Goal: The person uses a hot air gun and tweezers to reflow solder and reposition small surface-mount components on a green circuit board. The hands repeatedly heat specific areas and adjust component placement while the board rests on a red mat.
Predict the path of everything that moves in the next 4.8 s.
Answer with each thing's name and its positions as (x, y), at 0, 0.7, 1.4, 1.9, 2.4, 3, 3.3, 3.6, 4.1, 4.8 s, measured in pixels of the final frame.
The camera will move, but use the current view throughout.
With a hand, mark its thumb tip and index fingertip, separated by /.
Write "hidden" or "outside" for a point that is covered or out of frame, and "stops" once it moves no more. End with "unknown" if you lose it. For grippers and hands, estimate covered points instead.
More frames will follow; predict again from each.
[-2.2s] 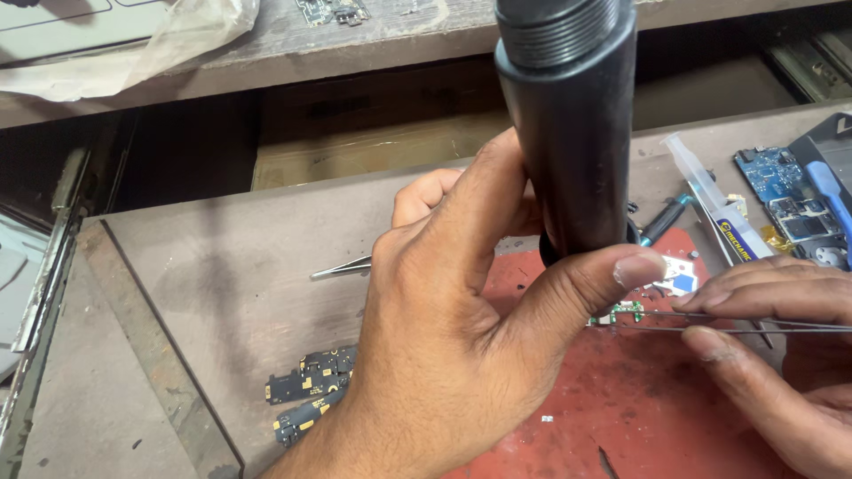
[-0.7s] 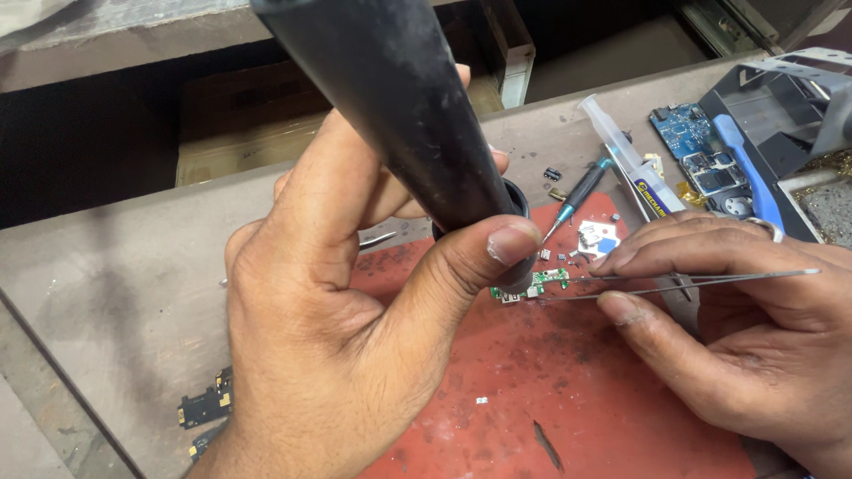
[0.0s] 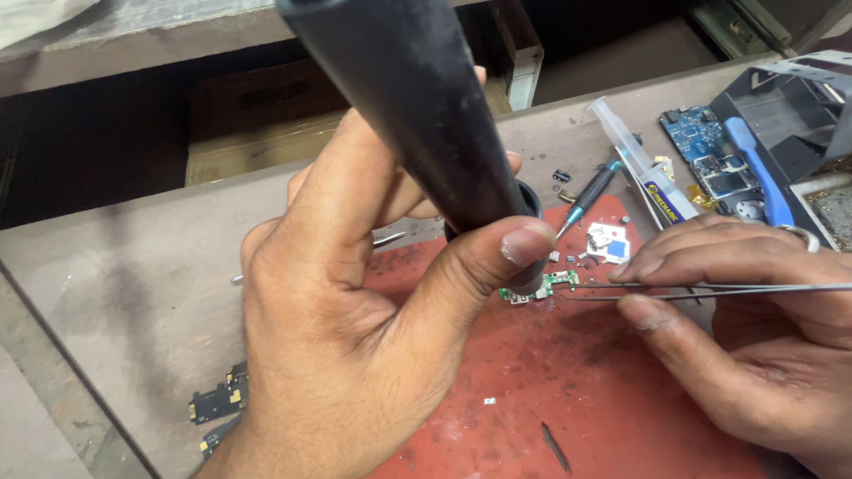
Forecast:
black hot air gun: (429, 113) (440, 117) (434, 117) (436, 113) (438, 116) (441, 116) (436, 113) (421, 115) (386, 117) (374, 140)
long metal tweezers: (712, 290) (710, 294) (704, 299) (709, 300) (703, 298) (704, 297) (704, 295) (714, 276) (681, 248) (671, 255)
left hand: (539, 238)/(436, 60) (542, 252)/(458, 97) (550, 250)/(451, 80) (554, 248)/(461, 86) (548, 251)/(461, 91) (555, 253)/(462, 111) (554, 251)/(464, 93) (544, 246)/(455, 84) (534, 245)/(451, 87) (505, 236)/(431, 105)
right hand: (636, 303)/(652, 272) (627, 303)/(642, 272) (622, 303)/(630, 277) (632, 310)/(636, 281) (629, 306)/(631, 284) (624, 302)/(632, 276) (623, 299)/(637, 272) (637, 294)/(653, 247) (646, 279)/(656, 231) (635, 277)/(639, 239)

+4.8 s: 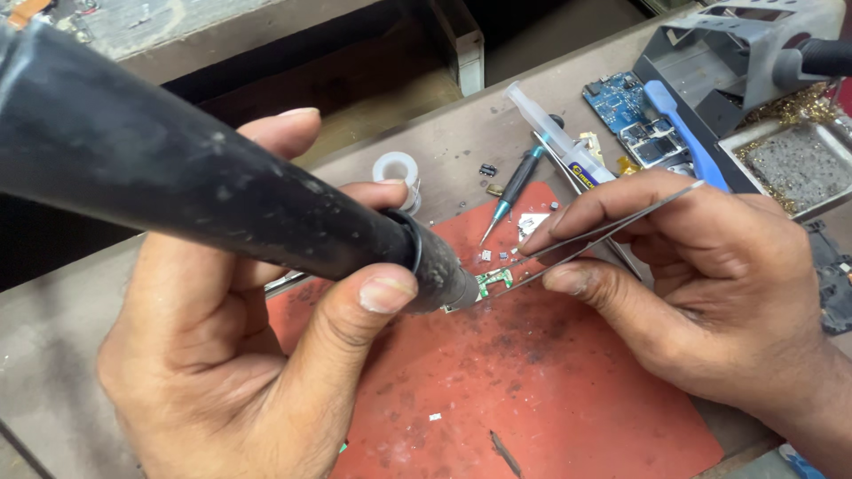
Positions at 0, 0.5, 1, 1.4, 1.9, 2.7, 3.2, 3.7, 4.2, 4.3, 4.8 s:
black hot air gun: (226, 193) (236, 202) (232, 202) (234, 204) (232, 201) (230, 198) (202, 187) (217, 178) (237, 175) stops
long metal tweezers: (596, 239) (588, 253) (587, 256) (584, 258) (583, 258) (582, 255) (589, 258) stops
left hand: (396, 264)/(292, 141) (393, 262)/(280, 133) (396, 261)/(283, 137) (393, 261)/(287, 138) (396, 264)/(289, 138) (399, 263)/(293, 142) (365, 245)/(252, 134) (420, 268)/(306, 127) (418, 272)/(307, 136) (418, 269)/(306, 134) (421, 272)/(303, 130)
right hand: (567, 267)/(563, 229) (559, 285)/(558, 233) (556, 286)/(557, 238) (554, 289)/(550, 243) (555, 289)/(552, 241) (550, 288)/(552, 243) (552, 283)/(557, 247) (558, 277)/(556, 241) (554, 282)/(557, 244) stops

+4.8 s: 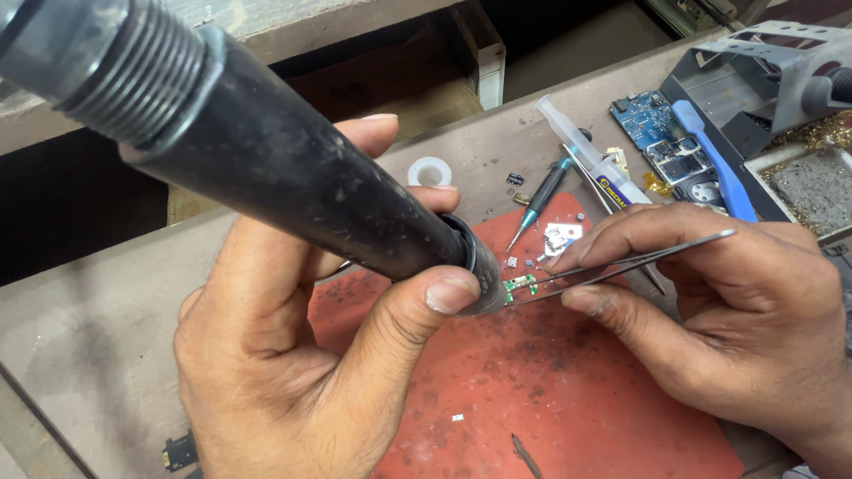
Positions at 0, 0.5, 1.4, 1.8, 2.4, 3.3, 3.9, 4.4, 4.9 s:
black hot air gun: (304, 166) (306, 168) (264, 150) (267, 148) (273, 146) (338, 174) (318, 165) (299, 166) (333, 216)
long metal tweezers: (619, 265) (620, 265) (628, 263) (627, 263) (628, 262) (625, 262) (651, 246) (636, 246) (609, 253)
left hand: (470, 269)/(366, 128) (474, 270)/(370, 131) (450, 250)/(341, 107) (450, 248)/(346, 106) (454, 253)/(351, 114) (482, 275)/(391, 124) (472, 268)/(387, 122) (443, 249)/(360, 118) (411, 242)/(325, 126)
right hand: (585, 291)/(589, 251) (584, 291)/(594, 253) (591, 284)/(586, 255) (589, 286)/(590, 247) (591, 286)/(592, 247) (588, 285)/(583, 245) (602, 278)/(608, 231) (597, 266)/(603, 228) (571, 284)/(592, 269)

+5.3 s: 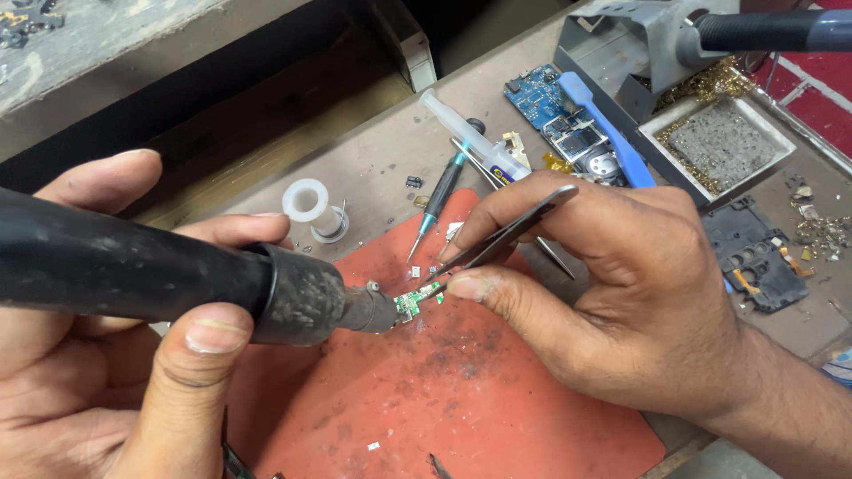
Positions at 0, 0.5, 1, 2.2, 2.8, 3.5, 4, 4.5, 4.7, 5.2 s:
black hot air gun: (166, 273) (181, 278) (182, 280) (174, 270) (169, 271) (164, 275) (143, 271) (119, 271) (110, 266) (103, 269)
long metal tweezers: (495, 242) (500, 234) (500, 232) (486, 255) (481, 261) (481, 260) (482, 258) (476, 269) (484, 261) (480, 257)
left hand: (236, 270)/(139, 170) (244, 260)/(128, 171) (240, 260)/(125, 167) (257, 275)/(144, 163) (256, 277)/(145, 165) (261, 281)/(166, 195) (245, 270)/(133, 165) (250, 277)/(140, 171) (248, 281)/(139, 179) (253, 286)/(164, 197)
right hand: (462, 285)/(476, 244) (469, 273)/(469, 242) (471, 270)/(472, 242) (457, 293)/(461, 262) (457, 293)/(458, 269) (454, 298)/(456, 264) (455, 294)/(458, 262) (449, 301)/(450, 268) (450, 297)/(461, 264) (452, 293)/(457, 257)

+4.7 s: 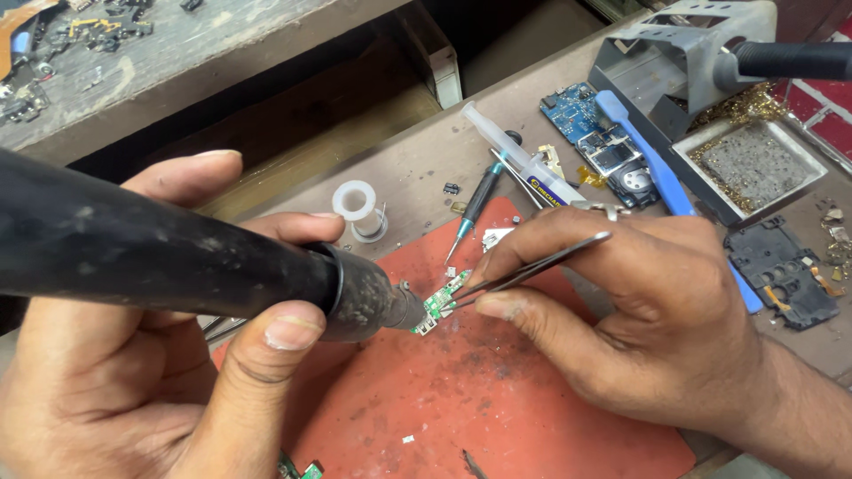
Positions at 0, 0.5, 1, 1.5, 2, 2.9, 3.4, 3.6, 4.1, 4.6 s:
black hot air gun: (193, 259) (189, 262) (183, 259) (177, 253) (165, 251) (166, 249) (157, 248) stops
long metal tweezers: (526, 271) (521, 268) (513, 273) (501, 277) (521, 258) (505, 272) (529, 246) (526, 244) (517, 259) (515, 261)
left hand: (313, 279)/(219, 180) (318, 284)/(242, 198) (317, 281)/(227, 174) (319, 285)/(234, 184) (324, 290)/(236, 186) (334, 293)/(247, 185) (323, 287)/(247, 190) (326, 291)/(242, 189) (336, 296)/(250, 184) (333, 297)/(247, 185)
right hand: (490, 305)/(504, 273) (492, 301)/(500, 267) (478, 310)/(484, 272) (477, 305)/(478, 281) (491, 299)/(500, 271) (485, 306)/(482, 282) (503, 279)/(507, 256) (507, 278)/(504, 253) (491, 297)/(492, 272) (492, 294)/(489, 266)

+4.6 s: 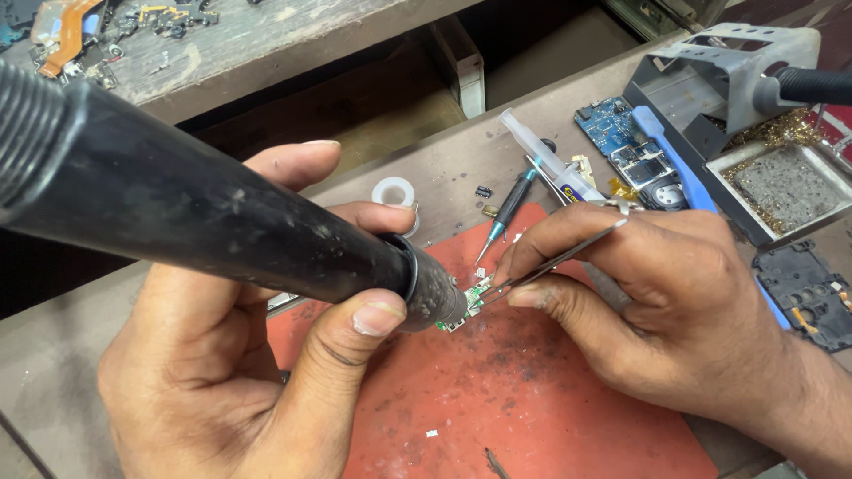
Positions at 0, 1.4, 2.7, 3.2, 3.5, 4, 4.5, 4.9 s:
black hot air gun: (237, 224) (205, 190) (226, 201) (226, 196) (204, 195) (191, 194) (192, 202) (185, 200)
long metal tweezers: (552, 262) (565, 263) (577, 255) (579, 257) (577, 260) (555, 279) (555, 288) (583, 270)
left hand: (392, 280)/(320, 170) (369, 273)/(296, 150) (370, 278)/(295, 158) (370, 267)/(290, 155) (360, 265)/(279, 147) (348, 256)/(256, 144) (358, 265)/(267, 151) (358, 261)/(266, 146)
right hand: (527, 293)/(527, 265) (541, 292)/(541, 258) (545, 285)/(537, 244) (546, 287)/(540, 241) (543, 292)/(542, 254) (519, 304)/(520, 271) (509, 308)/(517, 281) (538, 304)/(534, 253)

